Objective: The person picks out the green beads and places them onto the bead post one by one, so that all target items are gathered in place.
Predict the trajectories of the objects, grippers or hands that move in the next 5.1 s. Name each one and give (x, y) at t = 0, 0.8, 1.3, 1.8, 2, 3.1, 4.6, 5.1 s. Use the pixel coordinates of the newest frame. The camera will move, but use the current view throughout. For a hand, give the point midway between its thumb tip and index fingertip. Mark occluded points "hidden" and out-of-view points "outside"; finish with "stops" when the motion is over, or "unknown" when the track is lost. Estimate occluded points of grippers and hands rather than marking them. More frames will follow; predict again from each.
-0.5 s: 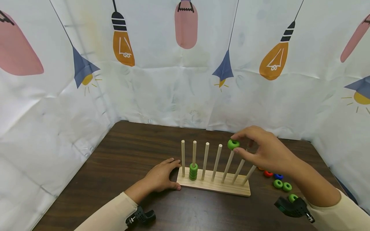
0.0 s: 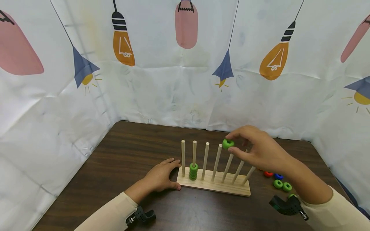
green wooden bead: (228, 144) (219, 143) (213, 141) (209, 141) (205, 140) (195, 141) (194, 163) (194, 163)
right hand: (224, 148) (216, 146) (209, 145) (203, 145) (201, 144) (190, 144) (286, 160) (289, 185)

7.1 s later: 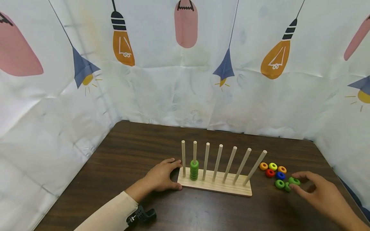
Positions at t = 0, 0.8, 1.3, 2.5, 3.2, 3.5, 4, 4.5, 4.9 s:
green wooden bead: (294, 182) (290, 162) (282, 156) (271, 150) (263, 148) (258, 147) (252, 147) (248, 146) (244, 145)
right hand: (288, 184) (284, 166) (277, 161) (265, 155) (256, 153) (252, 152) (246, 151) (242, 150) (239, 149)

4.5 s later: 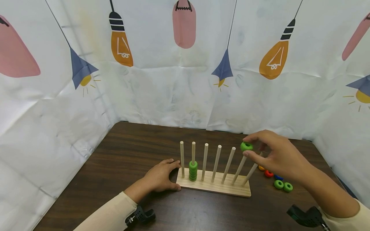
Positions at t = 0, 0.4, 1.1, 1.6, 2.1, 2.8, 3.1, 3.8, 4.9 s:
green wooden bead: (246, 147) (243, 146) (235, 145) (229, 144) (223, 144) (216, 143) (213, 143) (205, 141) (194, 141)
right hand: (240, 151) (237, 150) (230, 148) (223, 149) (216, 148) (208, 147) (206, 147) (198, 145) (186, 143)

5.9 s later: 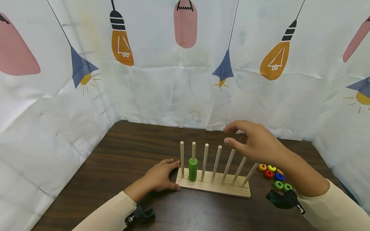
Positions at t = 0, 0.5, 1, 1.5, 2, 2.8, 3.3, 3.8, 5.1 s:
green wooden bead: (287, 187) (287, 187) (287, 187) (287, 187) (287, 187) (287, 187) (286, 187) (286, 187) (285, 162)
right hand: (220, 139) (241, 138) (260, 144) (274, 155) (281, 170) (282, 188) (283, 191) (282, 190) (281, 166)

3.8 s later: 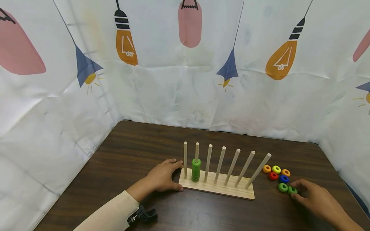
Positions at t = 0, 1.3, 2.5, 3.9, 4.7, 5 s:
green wooden bead: (293, 191) (292, 165) (285, 154) (267, 151) (256, 149) (252, 149)
right hand: (288, 193) (287, 168) (280, 158) (261, 156) (251, 154) (248, 154)

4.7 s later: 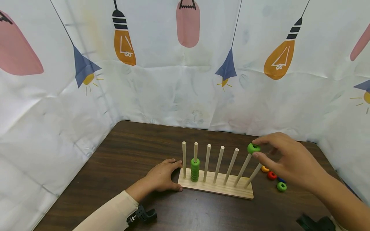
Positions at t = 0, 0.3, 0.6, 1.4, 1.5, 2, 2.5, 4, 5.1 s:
green wooden bead: (253, 149) (249, 149) (246, 148) (236, 147) (235, 147) (229, 145) (224, 145) (207, 143) (195, 146)
right hand: (249, 154) (246, 153) (242, 152) (233, 151) (232, 150) (225, 148) (220, 148) (202, 145) (191, 145)

